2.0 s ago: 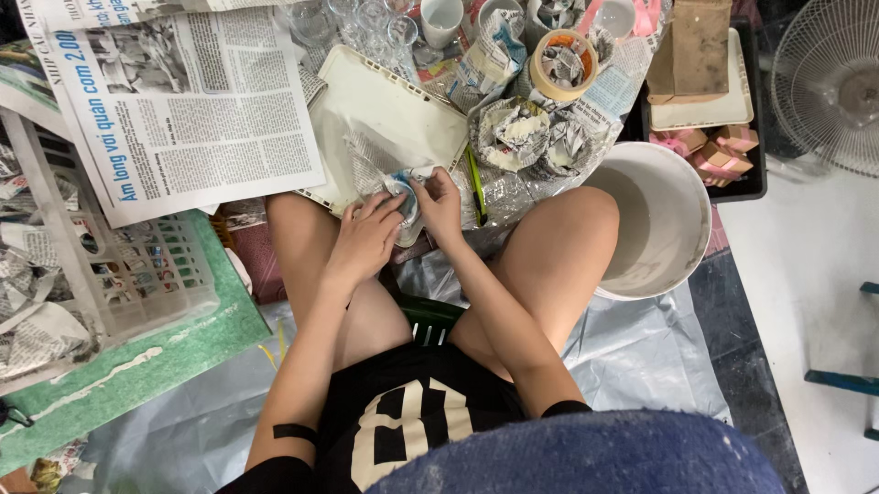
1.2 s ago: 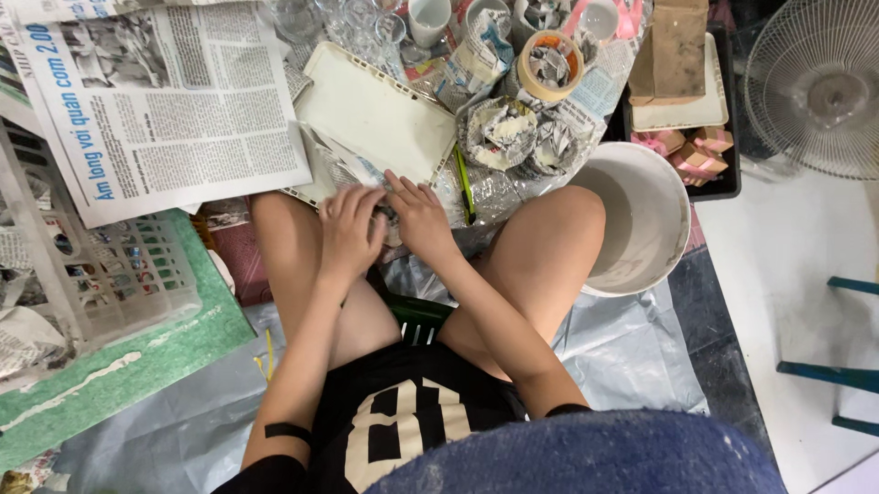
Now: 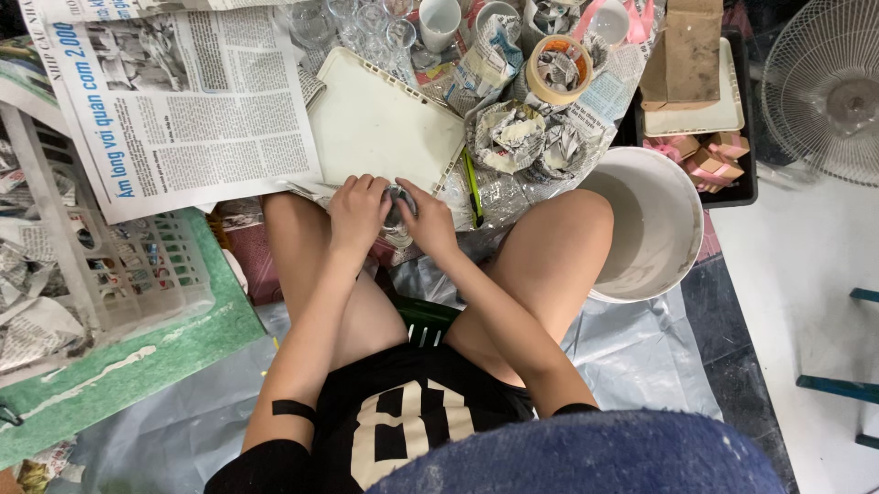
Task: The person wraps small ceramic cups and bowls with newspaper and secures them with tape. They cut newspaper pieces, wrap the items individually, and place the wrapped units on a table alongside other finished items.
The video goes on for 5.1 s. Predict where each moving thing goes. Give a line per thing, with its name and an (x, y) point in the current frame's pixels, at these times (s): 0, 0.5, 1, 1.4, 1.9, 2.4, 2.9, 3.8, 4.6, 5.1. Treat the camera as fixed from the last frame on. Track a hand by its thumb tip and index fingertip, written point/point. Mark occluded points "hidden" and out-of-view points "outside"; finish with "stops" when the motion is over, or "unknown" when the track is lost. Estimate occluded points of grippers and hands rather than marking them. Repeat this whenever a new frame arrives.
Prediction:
left hand: (386, 197)/(384, 186) (385, 195)/(376, 188) (378, 199)/(373, 197) (375, 203)/(376, 199) (385, 207)/(372, 200) (371, 229)/(341, 214) (396, 221)/(372, 186) (381, 227)/(393, 219) (387, 224)/(369, 201) (381, 204)/(384, 182)
right hand: (399, 204)/(399, 180) (424, 206)/(415, 186) (413, 211)/(413, 183) (404, 200)/(411, 187) (395, 200)/(385, 188) (406, 203)/(396, 191) (409, 205)/(401, 192) (405, 209)/(397, 182) (406, 222)/(395, 195) (392, 192)/(382, 180)

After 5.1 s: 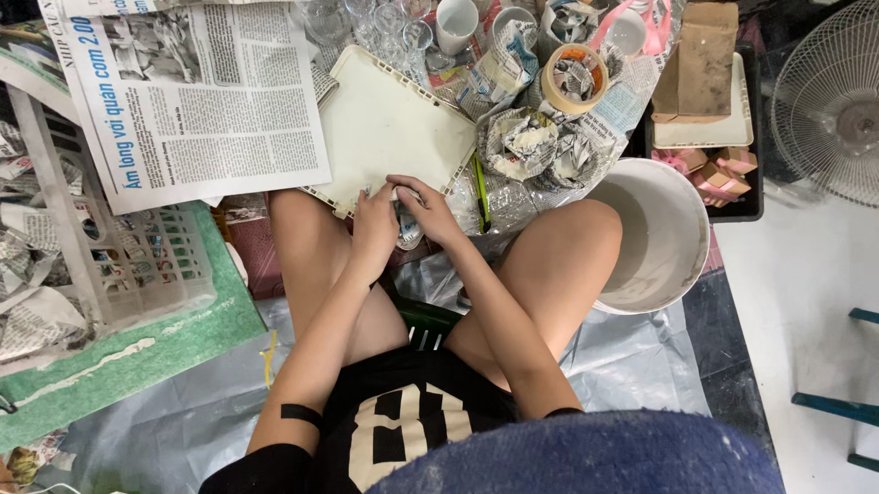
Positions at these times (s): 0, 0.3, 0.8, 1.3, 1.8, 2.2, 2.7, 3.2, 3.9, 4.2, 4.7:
left hand: (387, 203)/(391, 182) (416, 229)/(384, 196) (419, 236)/(396, 186) (392, 220)/(396, 184) (423, 236)/(383, 188) (380, 185)/(379, 176) (344, 196)/(358, 188) (398, 236)/(367, 207) (414, 241)/(374, 208) (373, 232)/(339, 204) (343, 228)/(343, 216)
right hand: (400, 191)/(390, 179) (402, 195)/(392, 188) (397, 209)/(401, 189) (401, 205)/(399, 187) (408, 202)/(395, 182) (402, 206)/(399, 183) (420, 184)/(408, 174) (401, 212)/(398, 179) (419, 202)/(407, 180) (428, 199)/(418, 178) (581, 106)/(588, 70)

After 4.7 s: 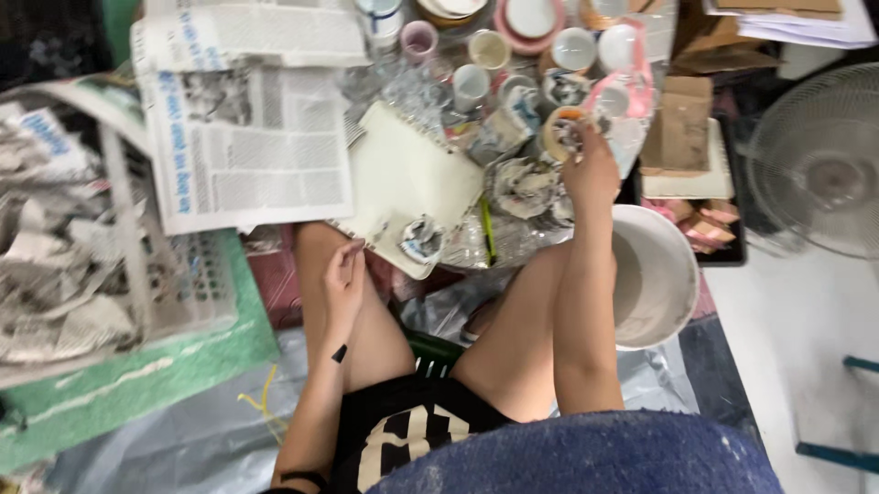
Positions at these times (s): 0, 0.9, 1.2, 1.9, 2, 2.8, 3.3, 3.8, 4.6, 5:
masking tape roll: (567, 133) (391, 230) (392, 246) (346, 234) (331, 222) (390, 214) (354, 211) (352, 209) (369, 236) (365, 233)
left hand: (361, 254)/(362, 243) (387, 261)/(390, 218) (368, 259)/(384, 228) (316, 232)/(327, 222) (303, 218)/(313, 207) (396, 227)/(390, 193) (380, 223)/(382, 201) (384, 229)/(375, 197) (394, 249)/(382, 220) (376, 235)/(379, 222)
right hand: (573, 154)/(578, 126) (431, 229)/(435, 216) (427, 225)/(416, 216) (399, 244)/(403, 237) (392, 254)/(395, 247) (414, 227)/(423, 215) (419, 216)/(437, 192) (424, 218)/(428, 195) (411, 232)/(417, 226) (397, 251)/(394, 245)

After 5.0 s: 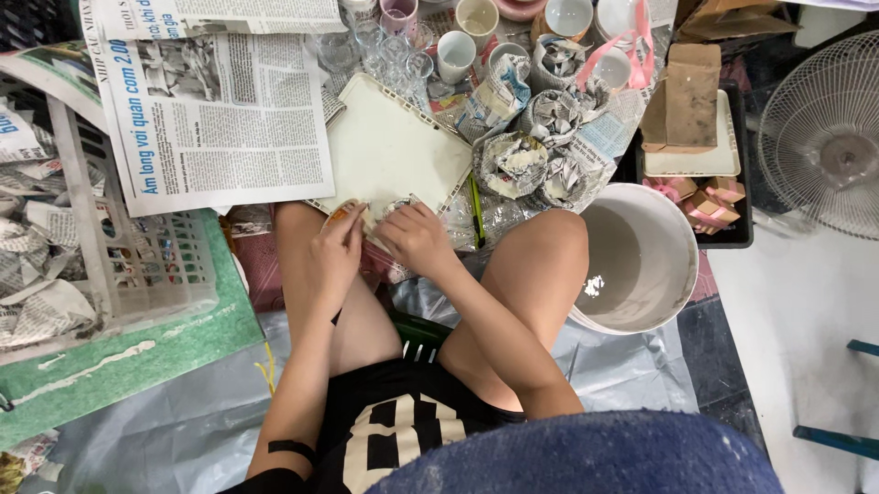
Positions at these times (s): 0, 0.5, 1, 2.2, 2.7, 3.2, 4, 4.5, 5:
masking tape roll: (349, 217) (355, 212) (327, 165) (350, 169) stops
left hand: (361, 219)/(363, 204) (374, 193)/(369, 189) (358, 170)/(338, 139) (418, 246)/(396, 204) (422, 252)/(394, 220) (398, 221)/(388, 208) stops
right hand: (383, 235)/(380, 229) (401, 220)/(391, 213) (462, 171)/(460, 160) (413, 221)/(417, 213) (409, 229)/(411, 218) (406, 231)/(415, 211) (406, 226)/(411, 216) stops

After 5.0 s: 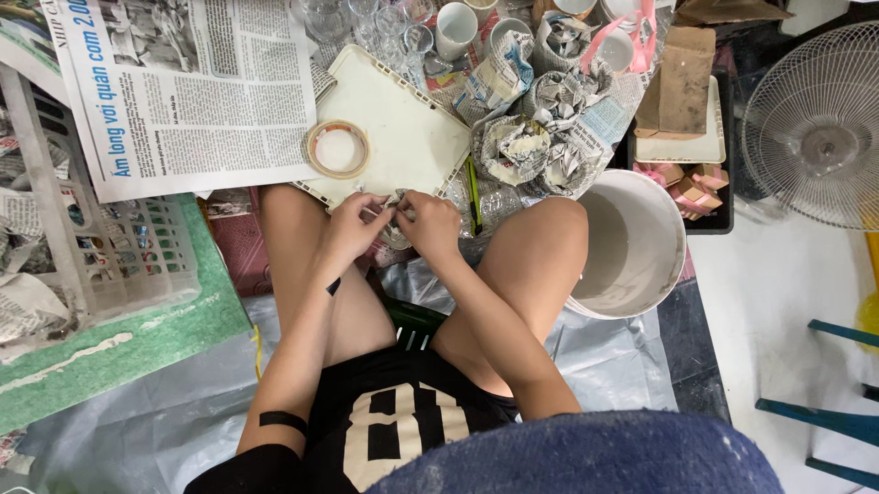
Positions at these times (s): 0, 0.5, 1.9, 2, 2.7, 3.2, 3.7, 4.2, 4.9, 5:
newspaper-wrapped small cup: (396, 221) (396, 217) (402, 215) (403, 215) (401, 209) (479, 150) (466, 109) (457, 97) stops
tan ceramic cup with white interior: (613, 51) (613, 51) (613, 51) (613, 51) (613, 51) (613, 51) (613, 51) (613, 51) (629, 87) (637, 81)
left hand: (391, 211)/(384, 201) (394, 220)/(382, 203) (395, 212)/(382, 196) (394, 215)/(382, 198) (416, 233)/(393, 182) (437, 217)/(413, 179) (440, 225)/(431, 202) (439, 230)/(431, 207) (434, 222)/(427, 200) (426, 214)/(420, 190)
right hand: (398, 212)/(404, 208) (396, 208)/(417, 178) (410, 205)/(412, 190) (410, 207)/(412, 191) (399, 209)/(406, 174) (455, 170)/(500, 117) (461, 136)/(465, 81) (504, 101)/(514, 75) (625, 111)/(628, 102) (631, 99)/(639, 91)

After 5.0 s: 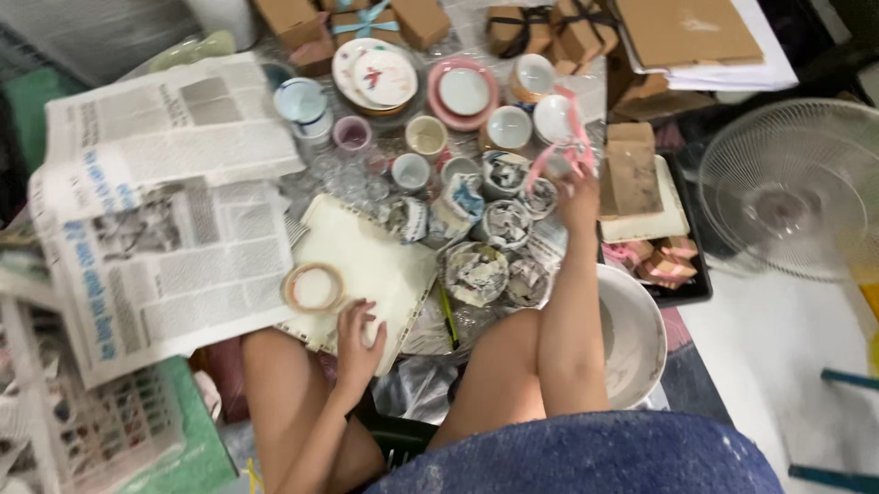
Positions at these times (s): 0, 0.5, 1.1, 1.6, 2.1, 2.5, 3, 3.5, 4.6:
masking tape roll: (313, 287) (313, 287) hidden hidden hidden hidden (230, 338) (224, 357) (470, 229)
tan ceramic cup with white interior: (559, 166) (599, 168) (452, 245) (335, 313) (334, 313) (350, 294) (357, 283) (318, 275) (309, 281)
torn newspaper sheet: (172, 126) (172, 126) (294, 271) (298, 317) (302, 305) (289, 292) stops
left hand: (382, 324)/(372, 303) (189, 211)/(204, 207) (284, 336)/(296, 337) (306, 369)/(315, 362) (330, 354)/(336, 359) (314, 325)/(309, 306) (245, 339)/(235, 331) (255, 374)/(240, 367) (324, 310)/(322, 301)
right hand: (557, 181)/(563, 174) (618, 173)/(615, 163) (472, 250)/(472, 248) (337, 340)/(351, 329) (340, 342)/(352, 330) (352, 320)/(358, 312) (350, 309)/(362, 299) (325, 310)/(322, 283) (395, 254)/(410, 221)

